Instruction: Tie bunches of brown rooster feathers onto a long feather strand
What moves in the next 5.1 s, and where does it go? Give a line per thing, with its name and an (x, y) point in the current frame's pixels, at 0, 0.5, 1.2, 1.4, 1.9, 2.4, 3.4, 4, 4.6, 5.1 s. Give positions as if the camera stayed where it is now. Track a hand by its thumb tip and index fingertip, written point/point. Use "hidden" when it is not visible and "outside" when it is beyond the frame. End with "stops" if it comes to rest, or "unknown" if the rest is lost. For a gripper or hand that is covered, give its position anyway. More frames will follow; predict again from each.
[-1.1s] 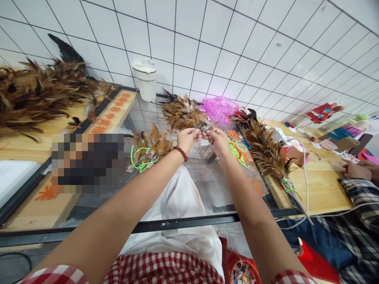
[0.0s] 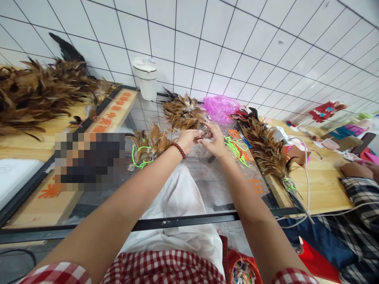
small bunch of brown rooster feathers: (204, 129) (200, 125) (198, 125) (199, 125) (201, 126) (203, 126) (212, 128) (203, 127) (200, 122) (202, 125)
left hand: (205, 132)/(203, 133) (196, 124)/(196, 128) (195, 124)/(195, 128) (196, 124)/(195, 129) (199, 127)/(199, 130) (205, 130)/(204, 134) (210, 135)/(209, 140) (204, 132)/(204, 134) (201, 127)/(201, 129) (203, 131)/(203, 134)
right hand: (198, 138)/(203, 123) (211, 137)/(205, 127) (217, 135)/(211, 131) (217, 137)/(213, 136) (213, 137)/(213, 138) (204, 131)/(205, 131) (207, 130)/(207, 134) (200, 137)/(204, 122) (211, 137)/(204, 135) (208, 136)/(205, 137)

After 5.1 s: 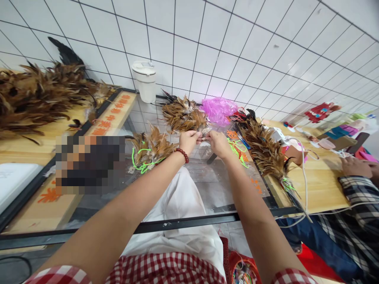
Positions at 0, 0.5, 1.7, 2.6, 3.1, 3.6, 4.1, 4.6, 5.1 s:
small bunch of brown rooster feathers: (201, 127) (204, 130) (199, 126) (204, 128) (209, 129) (202, 127) stops
left hand: (202, 133)/(202, 136) (205, 141)/(204, 145) (199, 129)/(198, 131) (206, 134)/(204, 139) (211, 140)/(211, 144) (205, 134)/(205, 136) (202, 133)/(203, 134) (199, 131)/(201, 132) (204, 132)/(203, 133)
right hand: (208, 138)/(205, 139) (207, 136)/(204, 136) (215, 131)/(215, 133) (204, 132)/(206, 135) (207, 134)/(207, 138) (201, 138)/(206, 121) (201, 138)/(206, 122) (202, 138)/(203, 141) (206, 133)/(206, 135)

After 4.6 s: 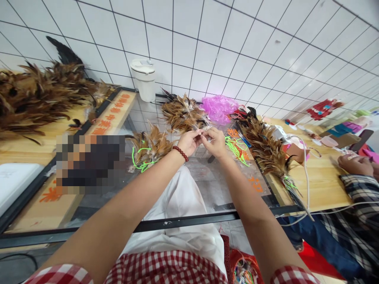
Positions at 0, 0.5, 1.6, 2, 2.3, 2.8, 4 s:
small bunch of brown rooster feathers: (199, 125) (201, 125) (208, 128) (210, 127) (204, 127) (198, 122) (197, 124)
left hand: (200, 130)/(201, 131) (204, 130)/(203, 132) (210, 138)/(210, 141) (211, 137)/(211, 140) (206, 134)/(206, 134) (198, 126)/(199, 128) (197, 125)/(198, 128)
right hand: (202, 136)/(203, 139) (206, 131)/(206, 134) (209, 134)/(209, 138) (207, 132)/(208, 136) (201, 138)/(206, 124) (210, 137)/(205, 132) (208, 136)/(205, 136)

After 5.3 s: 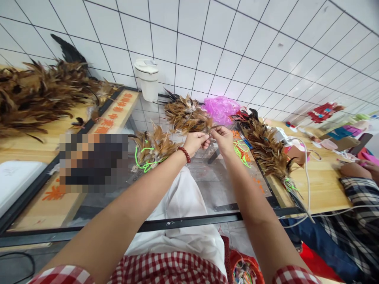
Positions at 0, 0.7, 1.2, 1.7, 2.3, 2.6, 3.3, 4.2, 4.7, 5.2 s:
small bunch of brown rooster feathers: (207, 127) (201, 123) (204, 125) (207, 127) (201, 122) (200, 121) (204, 126) (201, 123) (201, 123) (204, 125)
left hand: (211, 134)/(210, 138) (204, 128)/(203, 131) (207, 130)/(206, 133) (212, 136)/(209, 140) (205, 129)/(204, 132) (203, 128)/(203, 130) (207, 132)/(207, 135) (203, 129)/(203, 132) (202, 129)/(203, 132) (208, 132)/(207, 136)
right hand: (211, 129)/(212, 130) (212, 133)/(212, 133) (208, 133)/(209, 135) (208, 131)/(210, 135) (211, 134)/(210, 127) (213, 140)/(206, 140) (208, 133)/(211, 136) (213, 139)/(209, 137) (214, 132)/(219, 135) (207, 131)/(211, 134)

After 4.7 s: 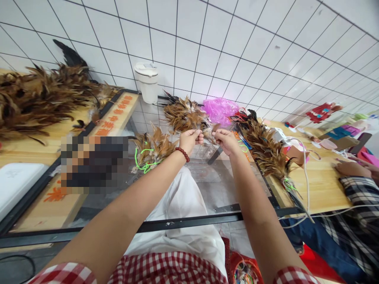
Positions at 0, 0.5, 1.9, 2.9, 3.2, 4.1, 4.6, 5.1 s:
small bunch of brown rooster feathers: (200, 124) (203, 126) (202, 126) (205, 127) (200, 122) (204, 125) (214, 129) (201, 122)
left hand: (201, 130)/(202, 133) (207, 133)/(206, 137) (203, 132)/(204, 135) (204, 135)/(205, 138) (201, 130)/(201, 133) (207, 135)/(206, 139) (211, 137)/(213, 141) (205, 130)/(205, 134)
right hand: (212, 133)/(218, 136) (206, 132)/(210, 135) (209, 131)/(213, 127) (214, 133)/(212, 123) (219, 129)/(217, 130) (208, 131)/(208, 132) (209, 131)/(211, 136) (212, 132)/(211, 132)

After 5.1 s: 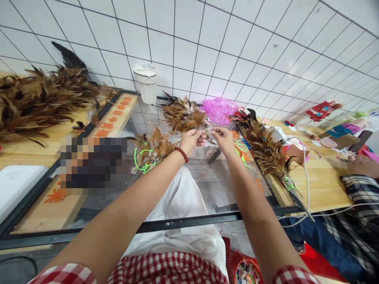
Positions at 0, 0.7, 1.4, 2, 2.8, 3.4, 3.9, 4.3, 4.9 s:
small bunch of brown rooster feathers: (200, 121) (198, 122) (201, 126) (204, 126) (209, 128) (200, 126) (195, 122) (196, 123) (200, 124)
left hand: (205, 130)/(204, 133) (198, 129)/(199, 131) (204, 134)/(205, 137) (206, 136)/(205, 140) (211, 139)/(211, 142) (203, 132)/(204, 133) (199, 128)/(200, 132) (200, 130)/(201, 133) (204, 131)/(203, 135)
right hand: (211, 132)/(211, 132) (209, 136)/(210, 137) (204, 135)/(204, 139) (205, 132)/(206, 136) (206, 132)/(210, 138) (202, 137)/(205, 130) (218, 139)/(214, 139) (212, 138)/(213, 142) (209, 133)/(206, 132)

